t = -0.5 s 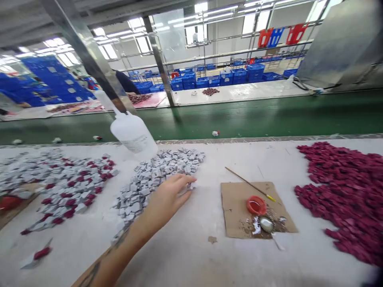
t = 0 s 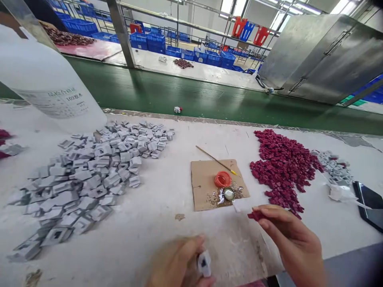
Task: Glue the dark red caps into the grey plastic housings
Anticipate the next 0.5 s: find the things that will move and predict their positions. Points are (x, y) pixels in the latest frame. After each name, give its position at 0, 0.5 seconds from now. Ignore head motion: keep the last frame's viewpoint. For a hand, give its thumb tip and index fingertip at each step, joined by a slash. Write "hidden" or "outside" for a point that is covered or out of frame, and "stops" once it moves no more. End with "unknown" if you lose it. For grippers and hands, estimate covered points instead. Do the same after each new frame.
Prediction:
dark red cap: (256, 215) (228, 193)
right hand: (258, 217)/(257, 211) (237, 196)/(229, 193)

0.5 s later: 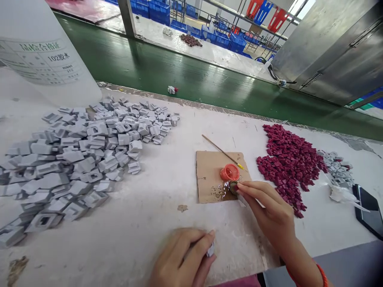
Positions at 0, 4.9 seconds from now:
left hand: (205, 249)/(214, 238) (197, 253)/(204, 232)
right hand: (245, 192)/(238, 188) (252, 203)/(249, 194)

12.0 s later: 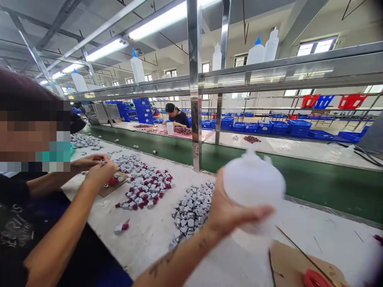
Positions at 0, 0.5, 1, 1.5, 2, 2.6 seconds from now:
large white glue bottle: (253, 195) (194, 160) (192, 166) stops
pile of grey plastic housings: (194, 211) (194, 211) (194, 211) (206, 206) (212, 214) (211, 224)
left hand: (274, 208)/(239, 167) (193, 151)/(190, 147) (189, 169)/(187, 167) (201, 187)/(202, 186) (207, 191)/(209, 188) (234, 200)/(236, 199)

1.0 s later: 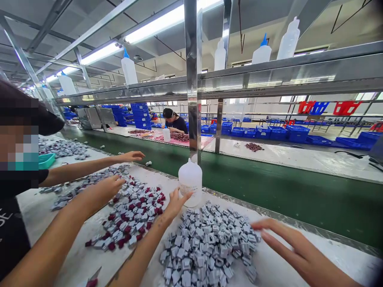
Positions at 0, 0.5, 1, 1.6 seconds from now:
pile of grey plastic housings: (208, 243) (208, 254) (217, 274) (216, 286)
left hand: (186, 189)/(183, 185) (201, 216)/(202, 214) (209, 223)/(211, 217) (246, 236)/(248, 234)
right hand: (258, 230)/(240, 219) (203, 216)/(203, 212) (236, 212)/(233, 207) (240, 250)/(236, 236)

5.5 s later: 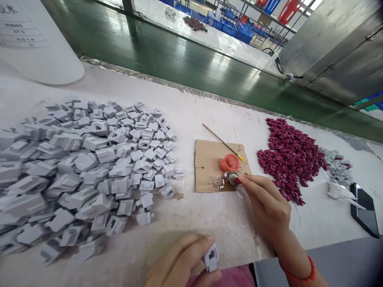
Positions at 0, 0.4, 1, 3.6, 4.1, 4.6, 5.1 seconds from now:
grey plastic housing: hidden (210, 246) (206, 233) hidden hidden hidden hidden
dark red cap: (237, 181) (237, 180) (225, 225) hidden hidden hidden hidden
grey plastic housing: hidden hidden hidden hidden (208, 259) (205, 249) (202, 242)
dark red cap: hidden hidden hidden (271, 210) (270, 205) (242, 181) (235, 180)
right hand: (248, 186)/(240, 177) (248, 186)/(239, 178) (236, 227)/(232, 221) (278, 215)/(278, 208) (274, 208)/(270, 195) (249, 185)/(243, 176) (246, 185)/(236, 176)

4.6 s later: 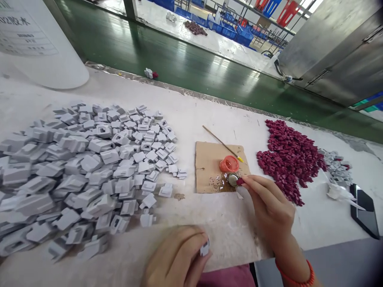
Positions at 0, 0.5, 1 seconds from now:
grey plastic housing: (205, 248) (202, 241) (204, 237)
dark red cap: (241, 182) (234, 181) (227, 225)
left hand: (196, 244)/(205, 239) (195, 240)/(204, 234) (198, 236)/(206, 236)
right hand: (248, 186)/(242, 177) (245, 185)/(235, 176) (234, 224)/(232, 220)

